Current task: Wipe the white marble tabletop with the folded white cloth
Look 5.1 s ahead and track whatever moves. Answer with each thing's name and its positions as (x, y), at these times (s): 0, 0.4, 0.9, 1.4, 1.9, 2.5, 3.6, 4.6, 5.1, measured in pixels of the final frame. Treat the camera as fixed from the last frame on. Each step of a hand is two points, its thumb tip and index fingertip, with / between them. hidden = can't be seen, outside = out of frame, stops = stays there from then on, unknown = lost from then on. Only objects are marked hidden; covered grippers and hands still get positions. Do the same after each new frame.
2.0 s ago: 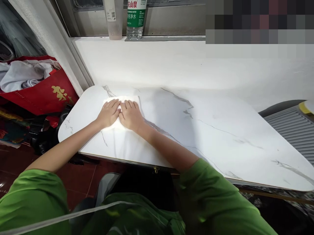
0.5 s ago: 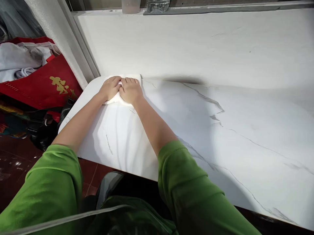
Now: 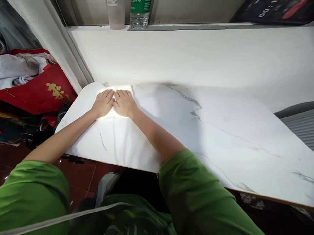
folded white cloth: (115, 102) (114, 129) (118, 118) (131, 93) (134, 92) (151, 128) (167, 94) (181, 151) (191, 124)
left hand: (113, 99)/(115, 92) (112, 127)/(114, 116) (117, 116)/(119, 107) (129, 90)/(132, 86) (131, 89)/(134, 85) (153, 127)/(152, 114) (166, 89)/(170, 85) (188, 149)/(185, 130) (194, 121)/(193, 109)
right hand: (116, 100)/(114, 94) (114, 131)/(112, 118) (119, 118)/(117, 110) (132, 91)/(129, 87) (134, 91)/(132, 87) (156, 129)/(149, 119) (170, 89)/(168, 81) (192, 151)/(182, 132) (196, 123)/(188, 110)

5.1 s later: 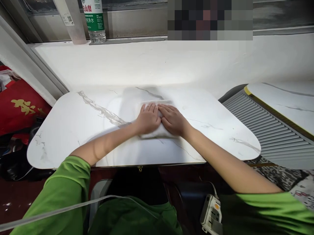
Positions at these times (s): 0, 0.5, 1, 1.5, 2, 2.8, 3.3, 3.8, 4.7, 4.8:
folded white cloth: (158, 119) (152, 98) (151, 96) (159, 109) (186, 140) (183, 108) (173, 95) (172, 99) (163, 139) (161, 133)
left hand: (158, 116)/(157, 106) (152, 94)/(152, 88) (152, 91)/(152, 85) (160, 105)/(159, 97) (191, 137)/(186, 123) (186, 103)/(183, 95) (176, 90)/(175, 84) (174, 95)/(172, 88) (165, 136)/(165, 122) (162, 130)/(163, 118)
right hand: (161, 117)/(154, 108) (155, 94)/(150, 90) (155, 91)/(150, 86) (162, 106)/(158, 99) (193, 138)/(185, 125) (187, 104)/(180, 97) (179, 90)/(172, 85) (176, 95)/(170, 90) (169, 136)/(162, 123) (167, 130)/(160, 119)

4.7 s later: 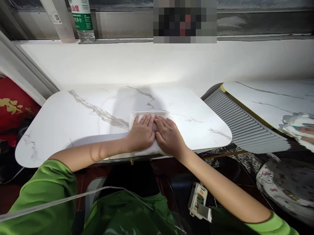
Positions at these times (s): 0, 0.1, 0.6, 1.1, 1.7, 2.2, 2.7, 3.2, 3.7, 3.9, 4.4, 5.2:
folded white cloth: (152, 133) (150, 128) (140, 98) (140, 95) (139, 125) (129, 132) (120, 99) (120, 97) (114, 123) (104, 138) (64, 142) (71, 102)
left hand: (152, 130)/(153, 118) (151, 125)/(151, 114) (139, 93)/(140, 88) (138, 91)/(139, 86) (138, 122)/(139, 112) (128, 126)/(129, 117) (118, 94)/(120, 90) (117, 94)/(119, 88) (111, 121)/(113, 111) (103, 135)/(104, 124) (59, 140)/(66, 127) (70, 99)/(73, 94)
right hand: (157, 130)/(150, 119) (154, 125)/(148, 115) (143, 93)/(139, 90) (142, 91)/(138, 88) (142, 123)/(138, 113) (132, 126)/(127, 118) (121, 95)/(118, 92) (121, 94)/(119, 90) (114, 122)/(112, 112) (105, 136)/(103, 124) (59, 142)/(62, 128) (70, 99)/(71, 95)

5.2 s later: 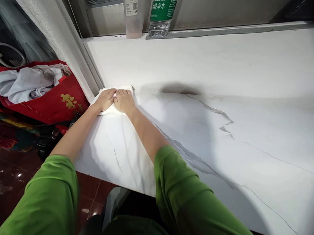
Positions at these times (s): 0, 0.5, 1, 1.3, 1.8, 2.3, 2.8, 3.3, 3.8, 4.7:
folded white cloth: (115, 101) (122, 112) (134, 160) (137, 153) (148, 105) (154, 109) (176, 172) (181, 142) (186, 107) (204, 162)
left hand: (114, 97)/(117, 91) (120, 109)/(123, 101) (136, 159)/(136, 140) (138, 151)/(139, 134) (148, 102)/(150, 95) (152, 109)/(154, 99) (179, 172)/(181, 149) (183, 142)/(184, 127) (184, 105)/(185, 96) (210, 161)/(207, 140)
right hand: (116, 97)/(116, 92) (123, 109)/(123, 102) (136, 162)/(134, 141) (138, 154)/(136, 135) (151, 103)/(148, 97) (158, 109)/(154, 101) (183, 175)/(173, 150) (188, 144)/(179, 128) (190, 106)/(182, 98) (219, 166)/(204, 144)

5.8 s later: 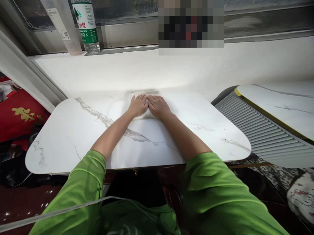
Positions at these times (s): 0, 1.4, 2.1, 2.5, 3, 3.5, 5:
folded white cloth: (146, 106) (175, 107) (168, 107) (163, 135) (158, 124) (150, 99) (134, 128)
left hand: (146, 102)/(147, 96) (176, 102)/(175, 96) (170, 102)/(168, 96) (167, 133)/(165, 121) (159, 121)/(158, 112) (149, 96)/(149, 91) (133, 122)/(134, 115)
right hand: (149, 103)/(145, 97) (180, 103)/(174, 98) (172, 104)/(167, 99) (171, 134)/(165, 123) (162, 122)/(157, 113) (152, 96)/(147, 93) (136, 125)/(132, 119)

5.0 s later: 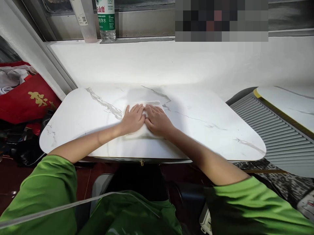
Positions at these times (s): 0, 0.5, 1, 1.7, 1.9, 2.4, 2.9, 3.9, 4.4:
folded white cloth: (144, 120) (142, 95) (139, 103) (128, 126) (126, 108) (125, 96) (116, 116) (102, 101) (102, 98)
left hand: (143, 115)/(145, 107) (140, 90)/(143, 86) (138, 100)/(139, 94) (127, 122)/(130, 113) (123, 105)/(126, 99) (122, 92)/(125, 88) (113, 114)/(115, 106) (100, 97)/(105, 93) (100, 95)/(104, 91)
right hand: (146, 117)/(142, 111) (142, 92)/(141, 88) (141, 101)/(139, 94) (129, 124)/(129, 113) (126, 106)/(126, 100) (125, 93)/(124, 90) (116, 115)/(116, 106) (102, 98)/(104, 95) (102, 96)/(103, 93)

